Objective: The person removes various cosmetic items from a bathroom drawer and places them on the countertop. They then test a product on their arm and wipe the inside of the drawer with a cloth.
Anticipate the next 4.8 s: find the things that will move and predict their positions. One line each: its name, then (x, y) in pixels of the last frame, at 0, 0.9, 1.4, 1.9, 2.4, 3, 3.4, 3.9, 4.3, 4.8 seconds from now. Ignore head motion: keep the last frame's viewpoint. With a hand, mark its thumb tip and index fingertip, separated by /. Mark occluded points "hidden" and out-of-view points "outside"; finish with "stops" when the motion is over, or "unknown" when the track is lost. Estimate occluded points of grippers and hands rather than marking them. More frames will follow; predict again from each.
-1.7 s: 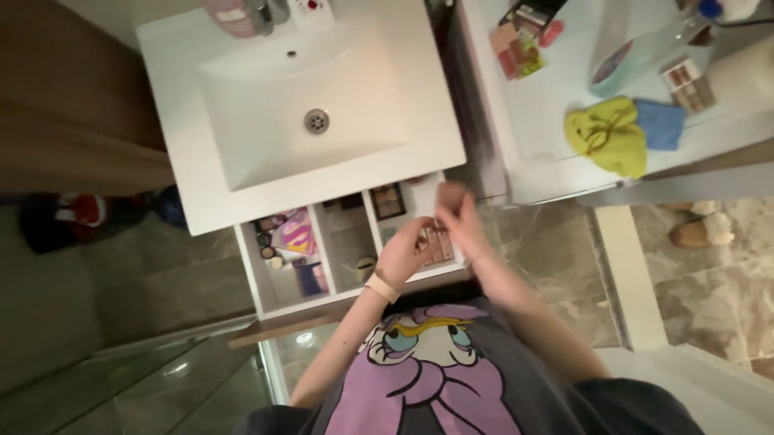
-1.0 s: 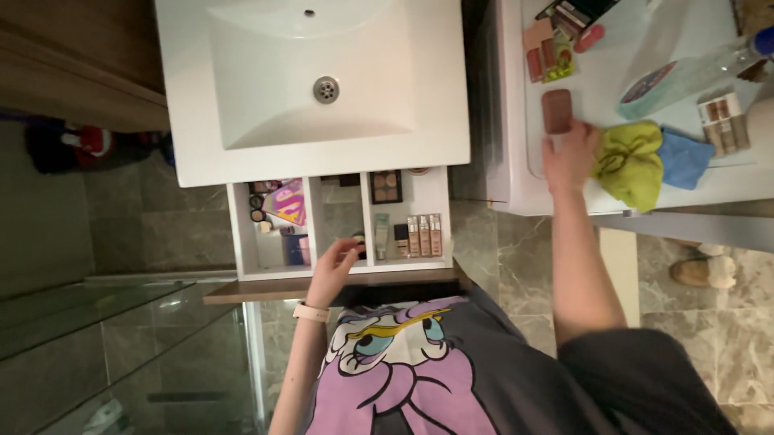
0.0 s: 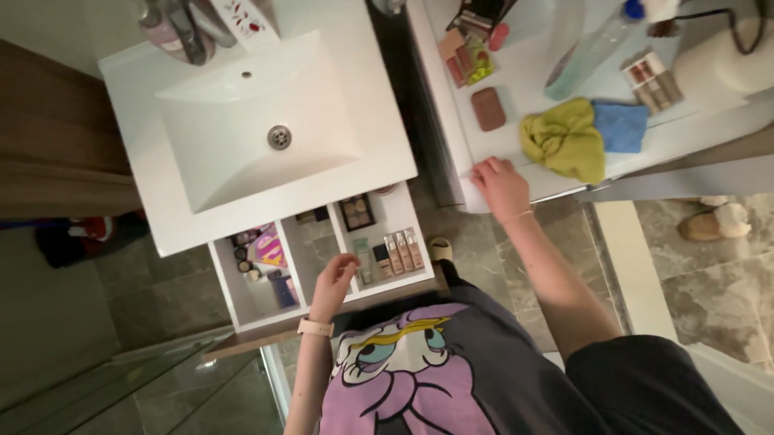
pale pink cosmetic bottle: hidden hidden hidden hidden hidden (317, 273) (407, 199) (498, 49) (497, 46) hidden
left hand: (353, 265)/(357, 257) (338, 264)/(341, 258) (284, 293)/(285, 285) (229, 355)/(232, 346) (226, 347)/(229, 338) (308, 264)/(315, 264) (362, 217)/(375, 212) (348, 249)/(357, 247) (332, 253)/(337, 246) (235, 306)/(241, 298)
right hand: (473, 179)/(476, 172) (642, 124)/(640, 122) (331, 263)/(325, 260) (287, 278)/(293, 279) (294, 285)/(300, 284) (307, 270)/(309, 261) (417, 186)/(417, 181) (504, 53)/(511, 40) (494, 62)/(507, 36) (297, 279)/(294, 278)

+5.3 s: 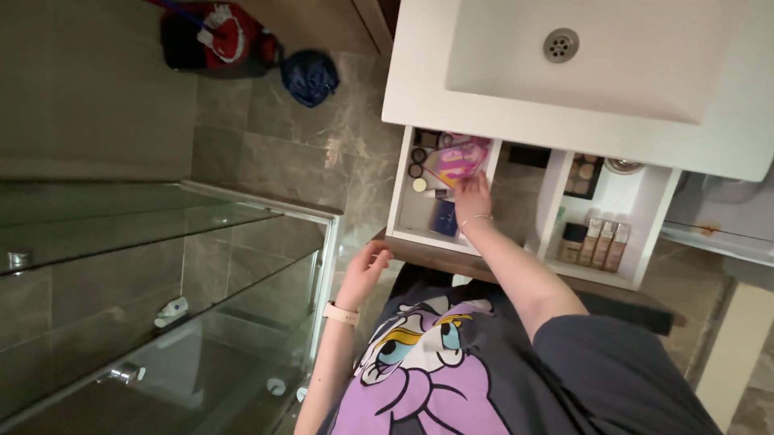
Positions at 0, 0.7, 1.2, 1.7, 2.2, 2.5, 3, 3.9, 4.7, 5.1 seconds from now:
long bright pink tube: (500, 221) (537, 227) outside outside stops
navy blue palette: (444, 217) (444, 217) (444, 217) (444, 217) (444, 217) (444, 217) (444, 218) (741, 237) outside outside
left hand: (385, 252)/(390, 245) (519, 242)/(521, 213) (681, 240)/(685, 206) (594, 240)/(590, 224) (497, 234)/(496, 220) (429, 246)/(427, 233) (400, 269)/(400, 257) (640, 232)/(644, 227) (626, 239)/(628, 234) (631, 247)/(635, 241)
right hand: (458, 191)/(462, 183) (530, 228)/(531, 222) outside outside (625, 203)/(618, 193) (475, 212)/(468, 213) (452, 206)/(452, 202) (744, 247)/(714, 257) outside outside

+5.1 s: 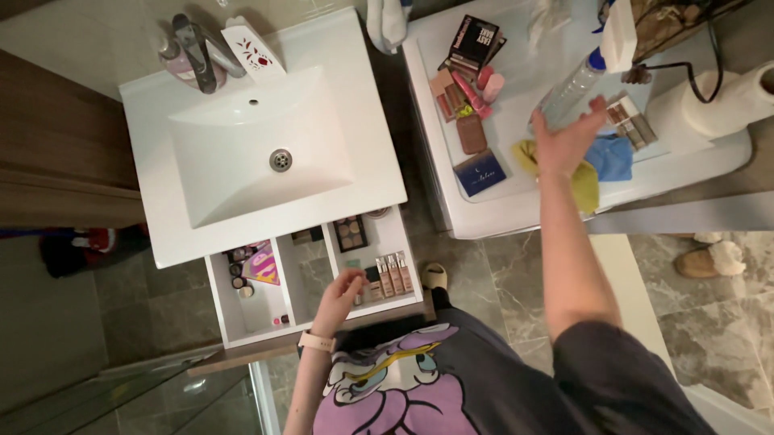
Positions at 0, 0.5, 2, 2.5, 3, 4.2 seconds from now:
clear spray bottle: (571, 93) (633, 66) hidden hidden hidden hidden
small pink bottle with white cap: (281, 320) (281, 320) (281, 320) (301, 317) (360, 235) hidden
left hand: (358, 280)/(365, 273) (354, 285)/(360, 280) (235, 365)/(237, 357) (213, 372)/(217, 364) (270, 312)/(274, 303) (274, 308)/(276, 301)
right hand: (537, 109)/(603, 98) (603, 66)/(655, 63) (276, 309)/(273, 309) (295, 321)/(301, 312) (360, 245)/(366, 228) (331, 274)/(322, 271)

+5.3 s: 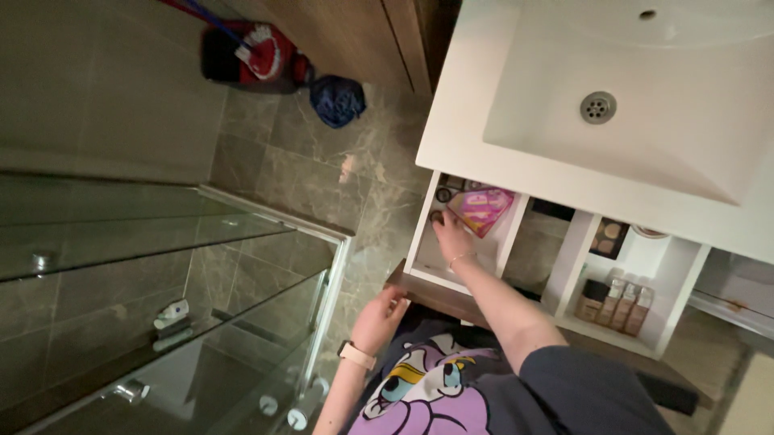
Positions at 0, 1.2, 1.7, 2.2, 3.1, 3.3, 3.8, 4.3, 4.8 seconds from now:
small jar with gold lid: (437, 217) outside outside outside outside outside outside outside hidden
round black pot of tan makeup: (443, 195) (443, 195) (443, 195) (443, 195) (443, 195) (436, 215) (587, 253) outside outside
left hand: (405, 302)/(406, 294) (764, 312)/outside (681, 342)/(677, 327) (620, 324)/(622, 310) (413, 326)/(414, 315) (402, 328)/(405, 322) (484, 293)/(488, 282) (686, 325)/(683, 311) (671, 322)/(665, 308)
right hand: (438, 234)/(438, 220) outside outside (679, 305)/(684, 293) (442, 224)/(442, 203) (445, 215)/(443, 214) (569, 262)/(583, 241) outside outside

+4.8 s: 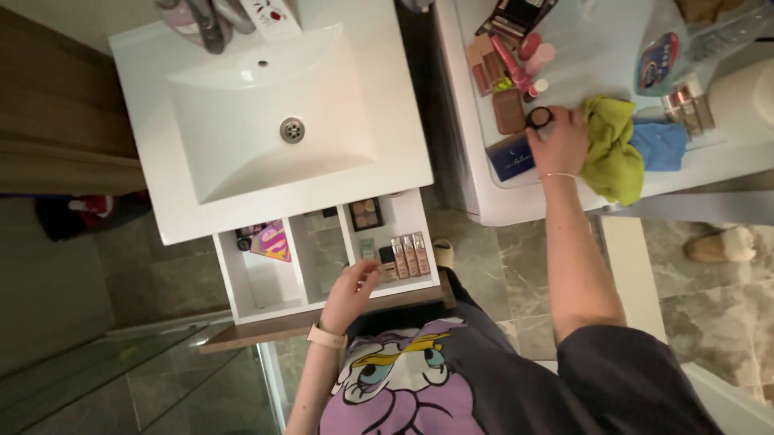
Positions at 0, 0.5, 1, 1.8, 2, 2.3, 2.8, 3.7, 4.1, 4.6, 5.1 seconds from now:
small round black jar: (243, 244) (243, 244) (244, 244) (251, 276) (275, 268) (459, 197) (556, 110) (551, 89) stops
pink Superman logo palette: (272, 242) (272, 242) (272, 242) (272, 242) (272, 242) (272, 242) (272, 242) (272, 242) (269, 242) (291, 280) (282, 287)
left hand: (380, 274)/(381, 264) (319, 289)/(323, 278) (228, 351)/(232, 342) (248, 339)/(252, 333) (268, 320)/(275, 314) (343, 276)/(347, 271) (401, 278)/(404, 272) (307, 300)/(308, 290) (240, 345)/(245, 336) (224, 336)/(228, 327) (251, 328)/(255, 317)
right hand: (529, 131)/(550, 108) (383, 244)/(378, 233) (262, 256)/(249, 248) (258, 283)/(253, 271) (281, 279)/(271, 263) (452, 206)/(459, 183) (546, 119)/(564, 99) (357, 274)/(348, 271) (276, 244)/(272, 233) (288, 262)/(290, 258) (283, 276)/(283, 275)

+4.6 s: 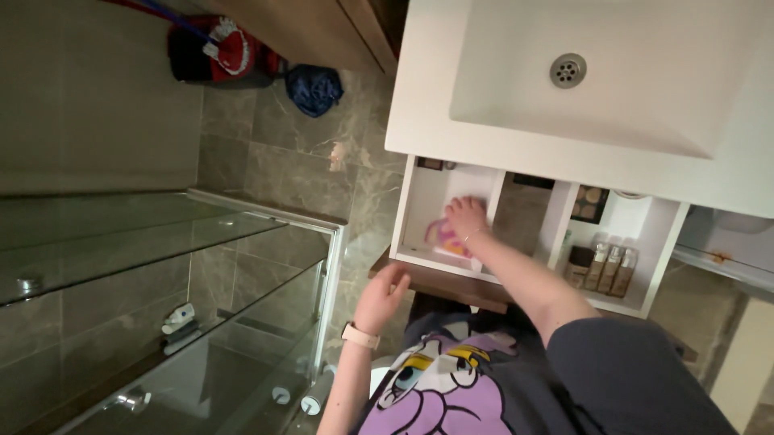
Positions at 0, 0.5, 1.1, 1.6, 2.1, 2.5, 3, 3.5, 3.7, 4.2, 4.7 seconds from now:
pink Superman logo palette: (449, 237) (441, 241) outside outside outside stops
black makeup stick with clear cap: (449, 166) hidden hidden hidden hidden hidden hidden (456, 216) (497, 240) (658, 246) (704, 296)
left hand: (408, 277)/(408, 268) (438, 281)/(439, 270) (583, 254)/(583, 247) (623, 272)/(616, 264) (592, 266)/(590, 259) (489, 259)/(489, 248) (400, 287)/(403, 277) (422, 262)/(419, 242) (500, 260)/(502, 234) (685, 281)/(723, 261) outside
right hand: (450, 216)/(449, 211) (443, 229)/(438, 226) outside outside outside (586, 248)/(579, 230) (440, 176)/(440, 159) (465, 223)/(474, 201) (507, 253)/(520, 226) (724, 277)/(688, 252) (768, 345)/(716, 297)

